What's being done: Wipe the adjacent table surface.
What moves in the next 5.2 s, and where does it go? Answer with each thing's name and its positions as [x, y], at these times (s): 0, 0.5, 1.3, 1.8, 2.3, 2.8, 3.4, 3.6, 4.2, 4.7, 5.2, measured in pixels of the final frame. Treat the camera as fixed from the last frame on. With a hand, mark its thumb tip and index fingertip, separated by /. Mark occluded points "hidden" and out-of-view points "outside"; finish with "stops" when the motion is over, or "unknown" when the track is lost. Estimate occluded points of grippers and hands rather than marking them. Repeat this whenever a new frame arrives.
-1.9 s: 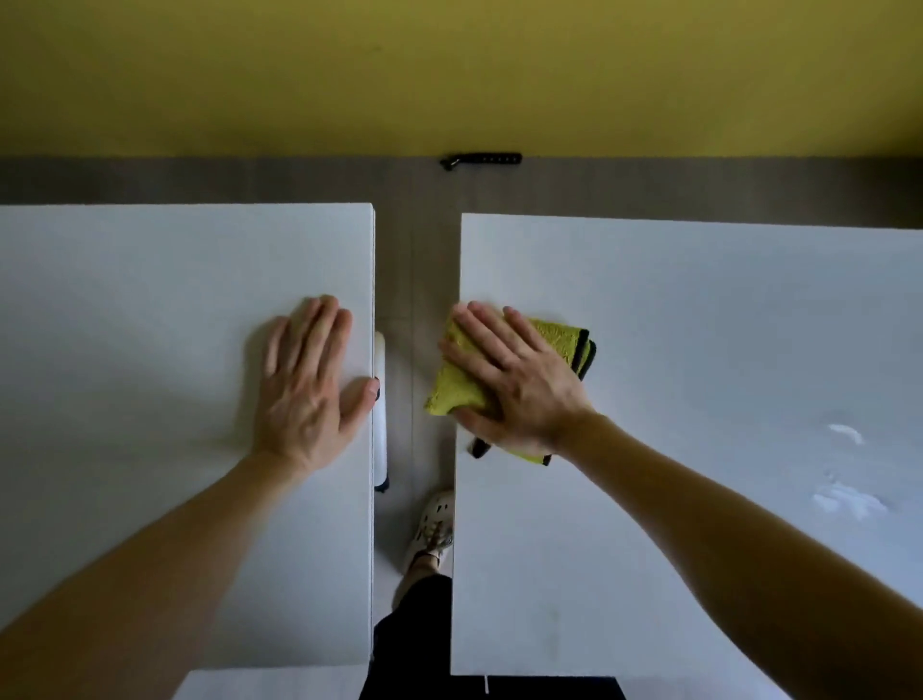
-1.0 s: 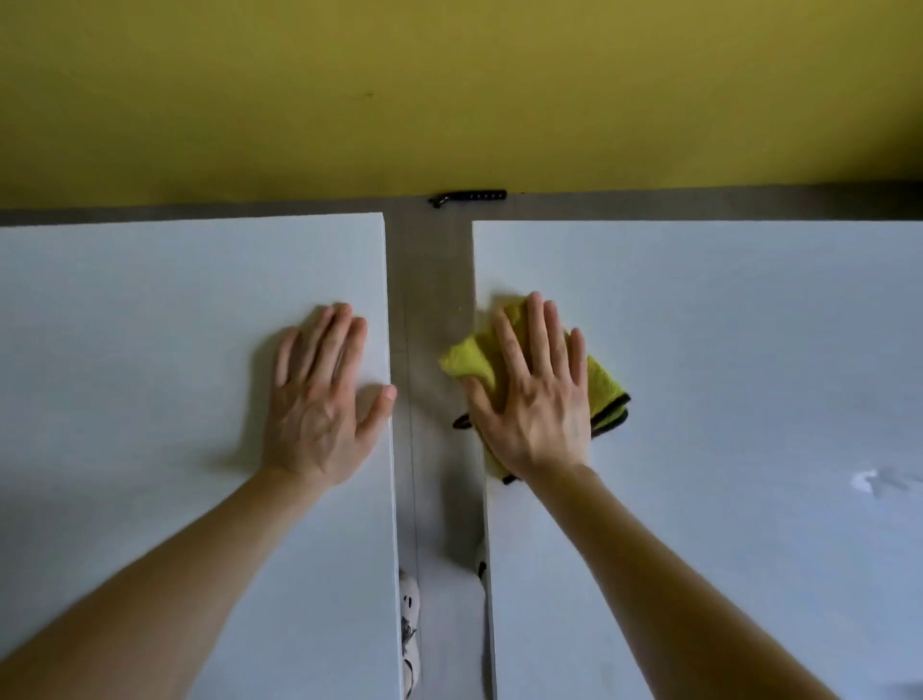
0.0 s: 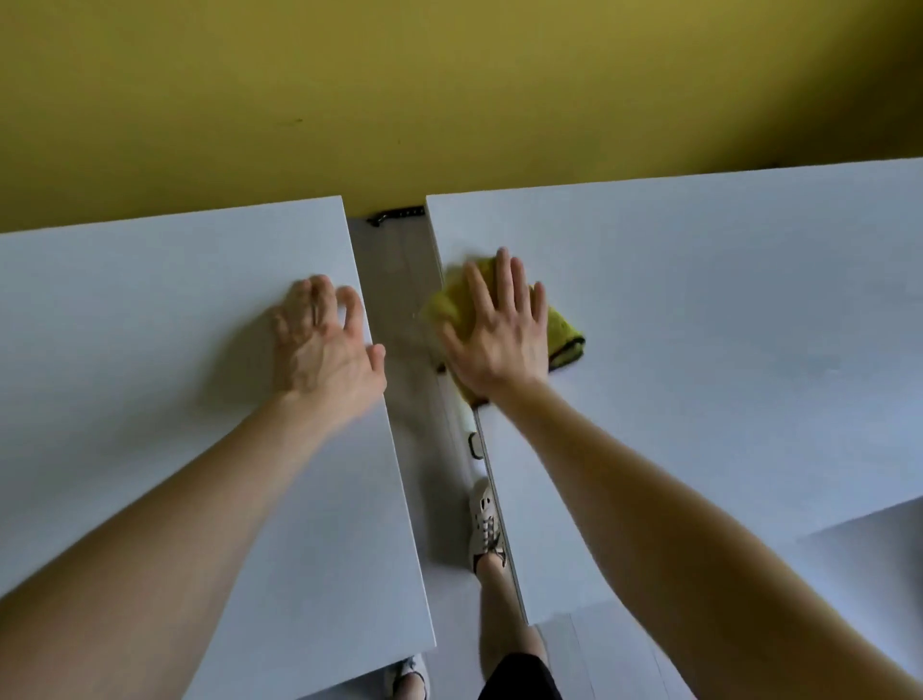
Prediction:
yellow cleaning cloth with black trim: [500, 329] [543, 481] [514, 376] [653, 499] [676, 500] [615, 393] [635, 241] [668, 228] [702, 225] [763, 246] [792, 294]
left hand: [375, 346]/[340, 289] [375, 342]/[341, 286] [385, 400]/[359, 336] [379, 423]/[361, 357] [491, 357]/[474, 319] [468, 234]/[459, 211] [457, 240]/[460, 216] [463, 241]/[459, 217] [476, 234]/[468, 209] [496, 236]/[472, 207] [593, 326]/[557, 252]
right hand: [442, 317]/[473, 264] [476, 475]/[509, 403] [453, 367]/[484, 306] [589, 479]/[616, 415] [608, 478]/[647, 415] [558, 394]/[564, 331] [590, 214]/[605, 183] [619, 204]/[646, 180] [662, 187]/[685, 188] [731, 203]/[766, 198] [755, 257]/[786, 239]

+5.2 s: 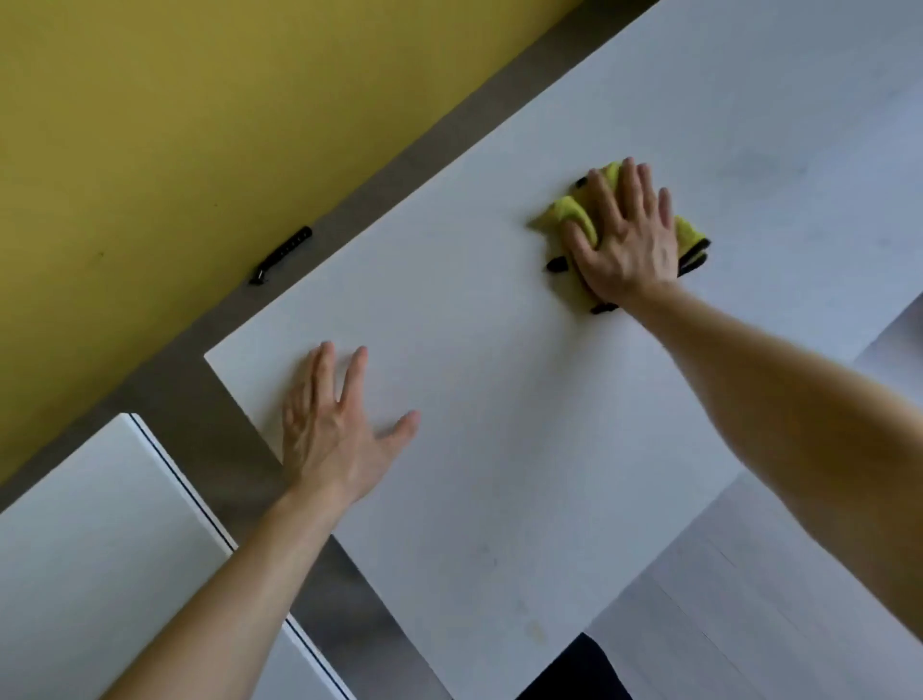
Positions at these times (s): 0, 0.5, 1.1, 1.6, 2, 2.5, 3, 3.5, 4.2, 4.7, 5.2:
yellow cleaning cloth with black trim: [625, 237] [588, 305] [664, 299] [644, 365] [532, 510] [585, 500] [734, 425] [462, 411] [542, 501] [625, 472] [649, 467]
left hand: [424, 410]/[359, 339] [448, 491]/[377, 341] [449, 496]/[381, 342] [449, 494]/[384, 342] [449, 494]/[393, 355] [462, 561]/[421, 413] [464, 558]/[423, 411] [444, 575]/[340, 457] [431, 570]/[358, 479] [591, 471]/[560, 436] [599, 456]/[638, 432]
right hand: [566, 220]/[597, 171] [528, 298]/[545, 244] [611, 286]/[639, 235] [594, 356]/[615, 301] [481, 520]/[480, 451] [527, 493]/[560, 425] [670, 402]/[714, 354] [409, 440]/[394, 382] [545, 449]/[554, 402] [639, 416]/[600, 368] [654, 393]/[642, 375]

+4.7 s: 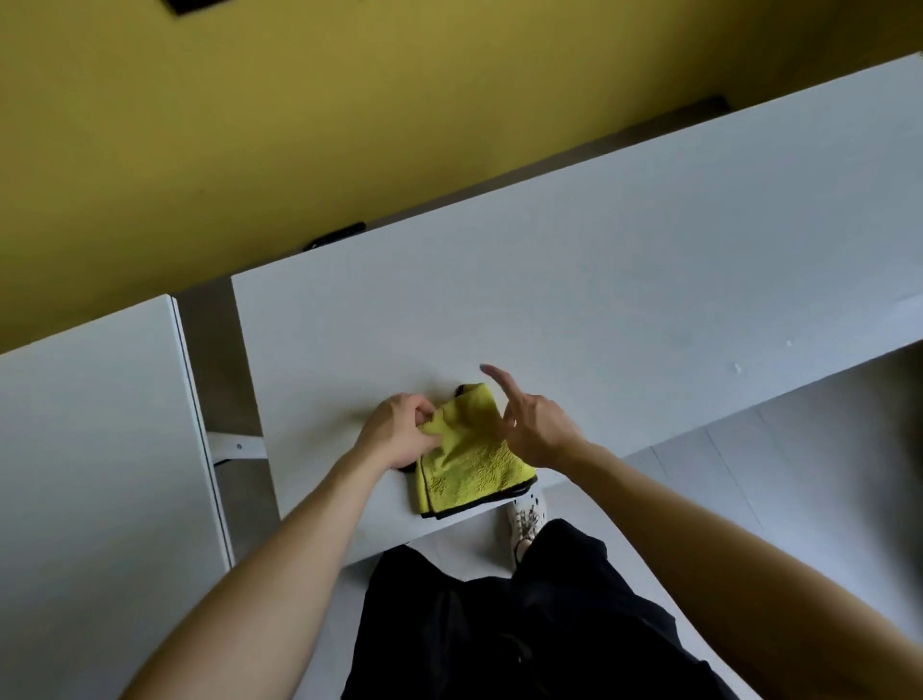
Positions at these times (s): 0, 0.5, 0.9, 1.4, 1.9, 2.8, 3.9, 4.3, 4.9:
yellow cleaning cloth with black trim: [470, 455] [475, 447] [523, 331] [522, 332] [531, 341] [567, 364] [592, 298] [639, 248] [615, 197]
left hand: [444, 442]/[437, 414] [439, 422]/[467, 413] [480, 324]/[481, 314] [450, 311]/[441, 306] [522, 337]/[508, 314] [480, 425]/[481, 316] [486, 417]/[484, 308] [469, 274]/[459, 248] [458, 274]/[447, 246]
right hand: [496, 420]/[482, 377] [505, 403]/[505, 390] [555, 313]/[552, 311] [573, 309]/[581, 322] [527, 300]/[543, 323] [527, 371]/[546, 322] [564, 312]/[571, 262] [612, 254]/[619, 214] [584, 207]/[603, 171]

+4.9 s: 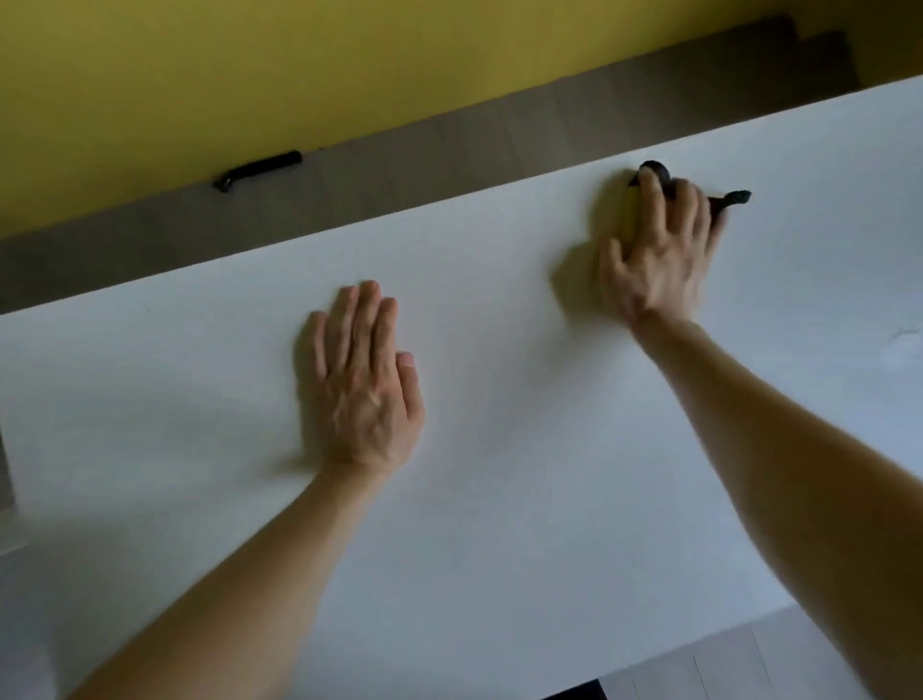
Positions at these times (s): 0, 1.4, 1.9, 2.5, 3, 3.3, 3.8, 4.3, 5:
yellow cleaning cloth with black trim: [666, 231] [508, 309] [508, 356] [558, 422] [666, 492] [895, 450] [901, 489] [832, 532] [910, 500]
left hand: [394, 347]/[377, 296] [406, 344]/[392, 296] [402, 345]/[390, 298] [422, 357]/[427, 309] [589, 564]/[614, 392] [582, 558]/[618, 391] [578, 565]/[615, 390] [576, 564]/[613, 390] [592, 567]/[604, 397]
right hand: [613, 240]/[652, 176] [477, 342]/[476, 268] [469, 397]/[471, 320] [532, 458]/[528, 381] [622, 525]/[636, 443] [834, 454]/[883, 394] [852, 491]/[887, 429] [784, 543]/[826, 476] [870, 488]/[920, 433]

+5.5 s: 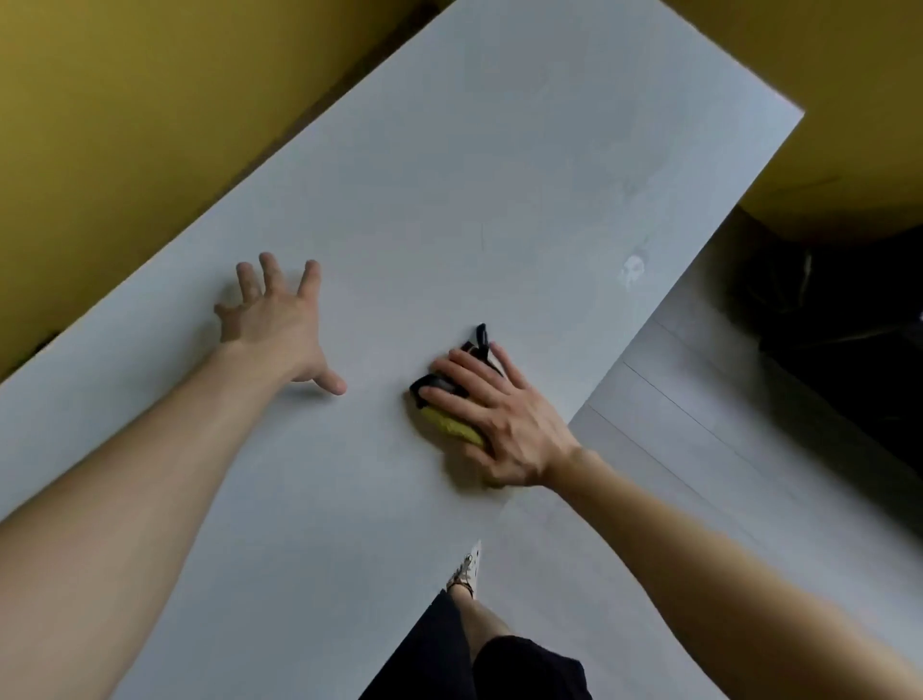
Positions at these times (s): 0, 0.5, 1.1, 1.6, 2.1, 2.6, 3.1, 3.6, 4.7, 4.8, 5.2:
yellow cleaning cloth with black trim: [473, 404] [415, 380] [417, 322] [368, 311] [264, 212] [324, 167] [416, 85] [445, 89] [460, 149] [517, 119] [450, 181]
left hand: [351, 391]/[307, 255] [349, 272]/[342, 229] [340, 271]/[334, 228] [310, 350]/[202, 251] [305, 352]/[196, 251] [308, 351]/[196, 240] [306, 352]/[184, 247] [310, 358]/[187, 254] [415, 291]/[348, 167] stops
right hand: [457, 431]/[433, 374] [406, 418]/[373, 371] [414, 356]/[383, 308] [347, 347]/[329, 286] [220, 254]/[205, 200] [284, 198]/[273, 148] [370, 114]/[373, 68] [418, 104]/[405, 64] [448, 170]/[426, 121] [495, 136]/[489, 84] [430, 196]/[424, 144]

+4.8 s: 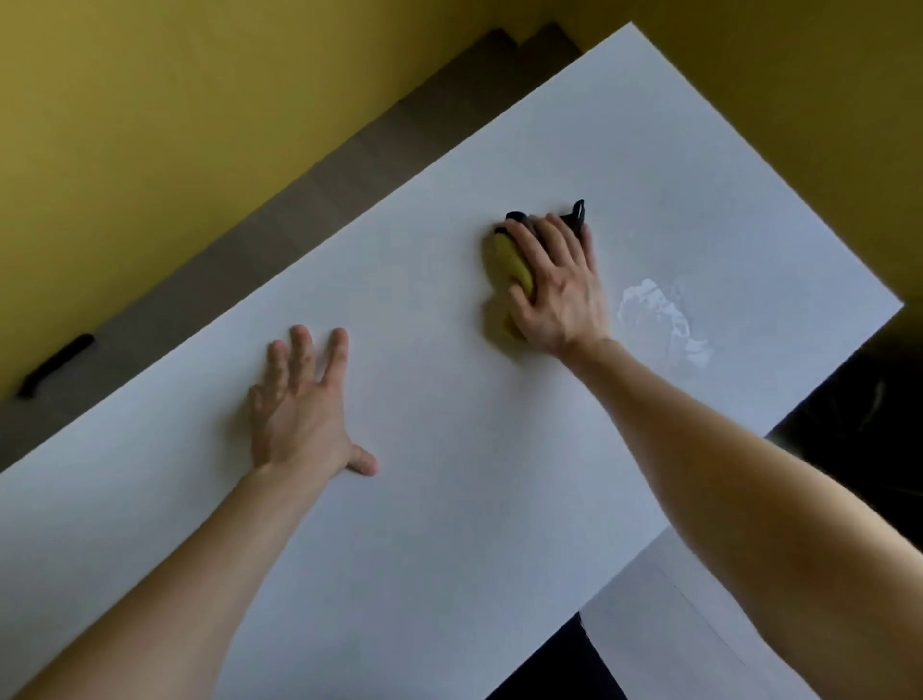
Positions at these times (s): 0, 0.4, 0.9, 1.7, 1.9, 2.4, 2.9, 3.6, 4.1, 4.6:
yellow cleaning cloth with black trim: [541, 271] [448, 341] [497, 373] [651, 469] [578, 474] [651, 441] [706, 446] [722, 387] [767, 331] [675, 329]
left hand: [387, 462]/[333, 315] [388, 464]/[339, 316] [417, 512]/[404, 360] [420, 514]/[407, 357] [422, 516]/[407, 357] [422, 514]/[412, 356] [426, 506]/[407, 369] [501, 448]/[496, 396] stops
right hand: [511, 287]/[516, 226] [421, 358]/[426, 295] [456, 379]/[481, 317] [625, 466]/[652, 411] [540, 477]/[580, 419] [607, 431]/[646, 376] [674, 440]/[699, 384] [685, 394]/[703, 330] [735, 340]/[751, 280] [652, 352]/[638, 289]

